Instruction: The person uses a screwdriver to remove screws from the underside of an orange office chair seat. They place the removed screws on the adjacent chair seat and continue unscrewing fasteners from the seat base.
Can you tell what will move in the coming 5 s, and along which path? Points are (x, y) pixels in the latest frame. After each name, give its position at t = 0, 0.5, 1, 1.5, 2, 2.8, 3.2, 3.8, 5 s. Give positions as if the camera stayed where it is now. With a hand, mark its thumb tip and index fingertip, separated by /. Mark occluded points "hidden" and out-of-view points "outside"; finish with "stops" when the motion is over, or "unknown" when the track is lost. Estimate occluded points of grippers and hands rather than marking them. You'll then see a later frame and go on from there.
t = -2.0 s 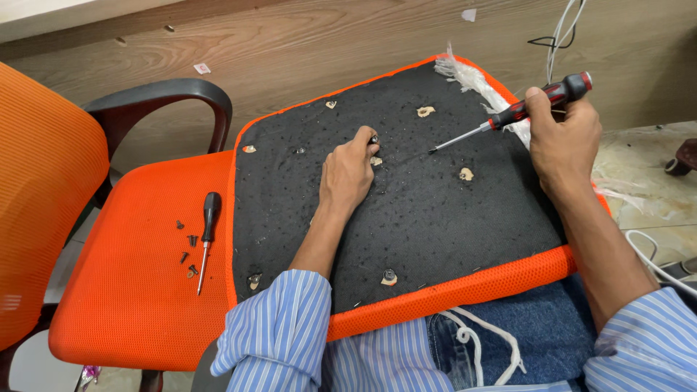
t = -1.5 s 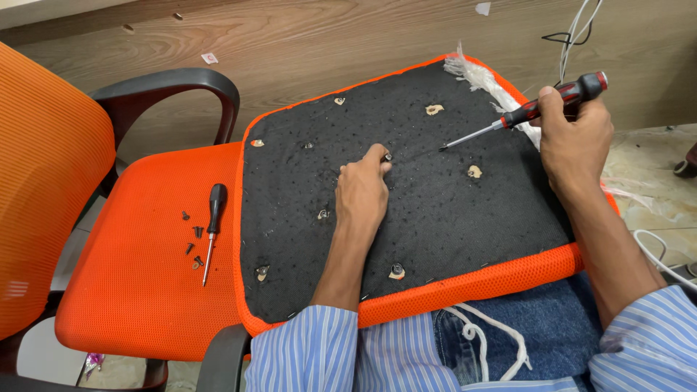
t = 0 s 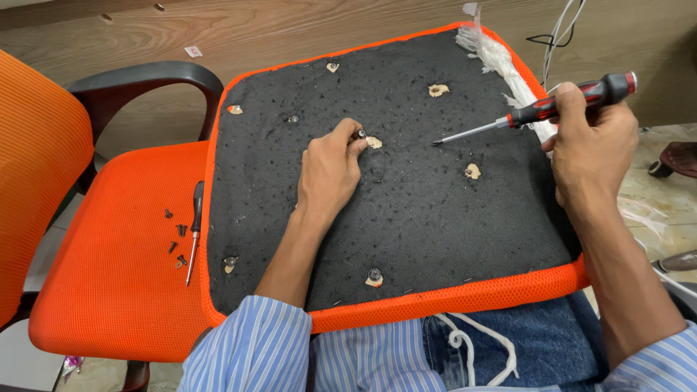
red and black screwdriver: (542, 110) (542, 116) (564, 118) (568, 118) (615, 108) (619, 112) (575, 57) (532, 51) (536, 53)
orange seat cushion with black underside: (388, 174) (385, 174) (385, 174) (398, 177) stops
small dark screw: (360, 134) (352, 140) (423, 152) (473, 158) (477, 161) (480, 161) (477, 155) hidden hidden
left hand: (362, 138)/(357, 135) (355, 143)/(349, 139) (423, 160)/(423, 147) (470, 166)/(470, 154) (478, 171)/(476, 158) (480, 170)/(484, 154) (477, 159)/(482, 153) (493, 160)/(489, 154) (488, 162)/(489, 155)
right hand: (565, 82)/(562, 104) (566, 90)/(564, 117) (600, 102)/(588, 115) (601, 97)/(602, 97) (618, 118)/(673, 78) (615, 138)/(673, 84) (562, 65)/(621, 5) (508, 63)/(548, 14) (531, 69)/(532, 31)

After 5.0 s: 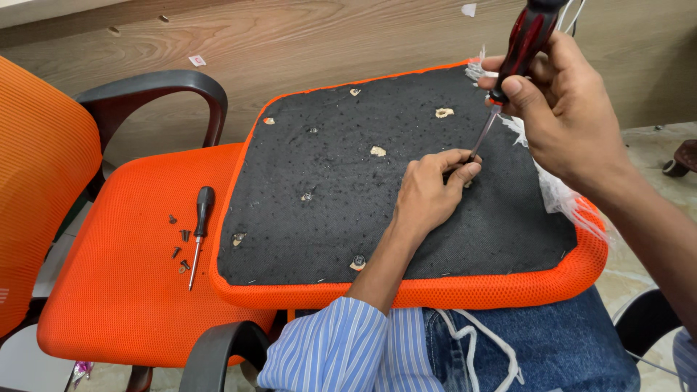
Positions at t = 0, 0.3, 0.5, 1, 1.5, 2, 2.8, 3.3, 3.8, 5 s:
red and black screwdriver: (514, 65) (505, 71) (506, 73) (480, 89) (477, 88) (483, 90) (495, 92) (479, 91) stops
orange seat cushion with black underside: (399, 183) (396, 181) (388, 184) (384, 195) stops
left hand: (476, 167)/(477, 159) (477, 169)/(476, 166) (474, 175)/(475, 174) (458, 189)/(462, 185) (463, 186)/(463, 190) (465, 187)/(466, 191) (461, 188)/(457, 183) (467, 191)/(462, 190) (464, 189)/(465, 185) (462, 191)/(464, 186)
right hand: (510, 79)/(510, 46) (495, 91)/(507, 46) (491, 91)/(509, 45) (455, 129)/(475, 103) (466, 114)/(467, 96) (478, 113)/outside (457, 126)/(526, 8) (483, 92)/(492, 1) (480, 80)/outside (469, 99)/(489, 10)

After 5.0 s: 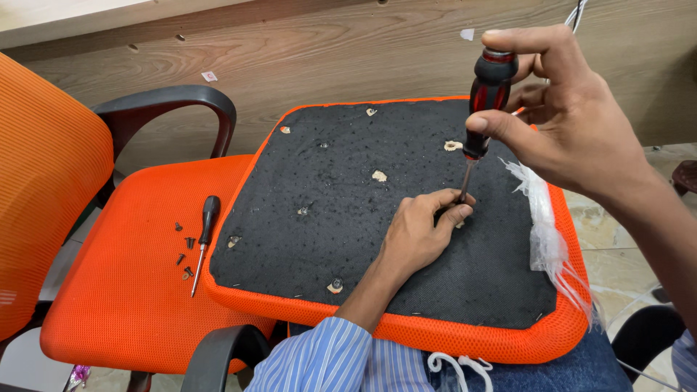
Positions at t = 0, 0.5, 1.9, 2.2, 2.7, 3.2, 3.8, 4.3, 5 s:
red and black screwdriver: (482, 115) (481, 114) (491, 111) (497, 118) (490, 115) stops
right hand: (475, 125)/(494, 46) (506, 93)/(491, 29) (521, 85)/(505, 29) (483, 109)/(506, 37) (517, 90)/(507, 35) (530, 82)/(510, 24) (506, 104)/(521, 43) (481, 116)/(508, 39) (482, 119)/(504, 33)

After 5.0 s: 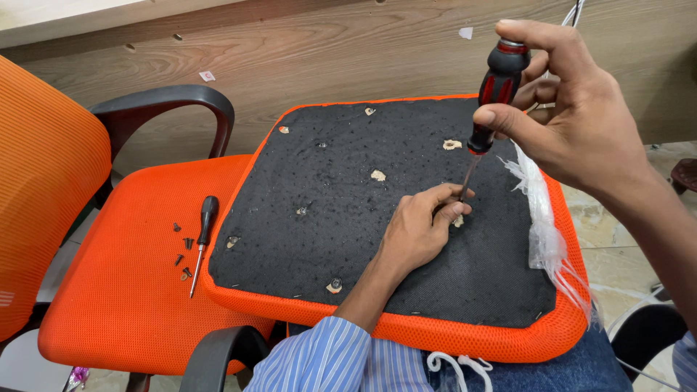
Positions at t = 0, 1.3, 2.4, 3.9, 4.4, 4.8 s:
left hand: (462, 202)/(469, 192) (457, 204)/(467, 203) stops
right hand: (481, 118)/(503, 32) (468, 144)/(497, 44) (490, 140)/(503, 33) (485, 143)/(495, 37) (474, 153)/(504, 35) (485, 140)/(489, 39)

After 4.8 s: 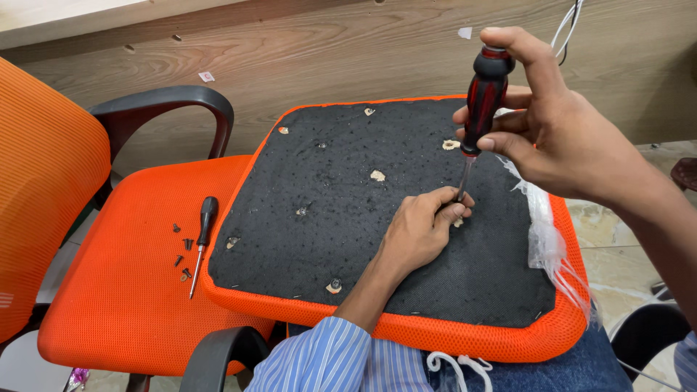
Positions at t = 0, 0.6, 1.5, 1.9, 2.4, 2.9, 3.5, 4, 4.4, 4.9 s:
red and black screwdriver: (480, 118) (483, 119) (478, 122) (478, 128) (482, 131) (477, 128) (481, 125) (489, 125) (501, 127) (493, 124)
left hand: (461, 206)/(468, 204) (463, 202)/(465, 200) (472, 204)/(467, 197) (466, 198)/(475, 197) (481, 208)/(471, 198) (469, 204)/(472, 197) (467, 196)/(473, 191) (475, 207)/(470, 192) (467, 204)/(469, 193) (472, 209)/(471, 198)
right hand: (485, 140)/(488, 39) (489, 136)/(491, 37) (490, 112)/(487, 39) (469, 128)/(486, 47) (467, 130)/(487, 56) (488, 116)/(490, 51) (504, 92)/(500, 43) (522, 81)/(511, 46) (498, 99)/(521, 51) (501, 97)/(513, 43)

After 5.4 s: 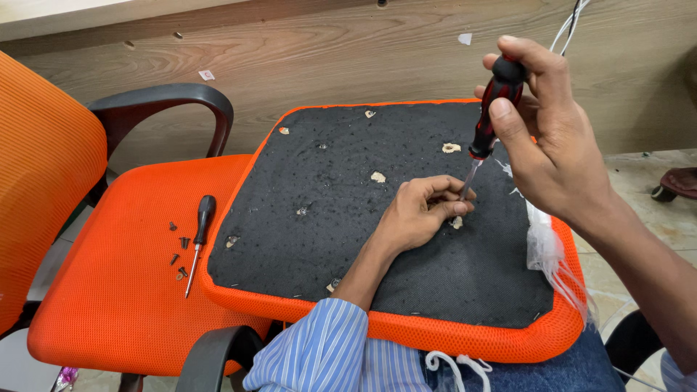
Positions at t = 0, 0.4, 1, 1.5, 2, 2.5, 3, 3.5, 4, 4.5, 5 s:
left hand: (464, 206)/(471, 196) (465, 204)/(474, 192) (468, 214)/(466, 194) (465, 209)/(470, 193) (466, 217)/(469, 203) (465, 217)/(477, 210) (466, 210)/(479, 203) (468, 215)/(470, 199) stops
right hand: (498, 103)/(508, 41) (471, 130)/(512, 50) (474, 127)/(523, 47) (496, 125)/(512, 48) (475, 131)/(505, 45) (483, 134)/(517, 44) (506, 104)/(529, 48) (495, 118)/(532, 53) (498, 135)/(503, 59) (478, 152)/(496, 55) (473, 150)/(519, 43)

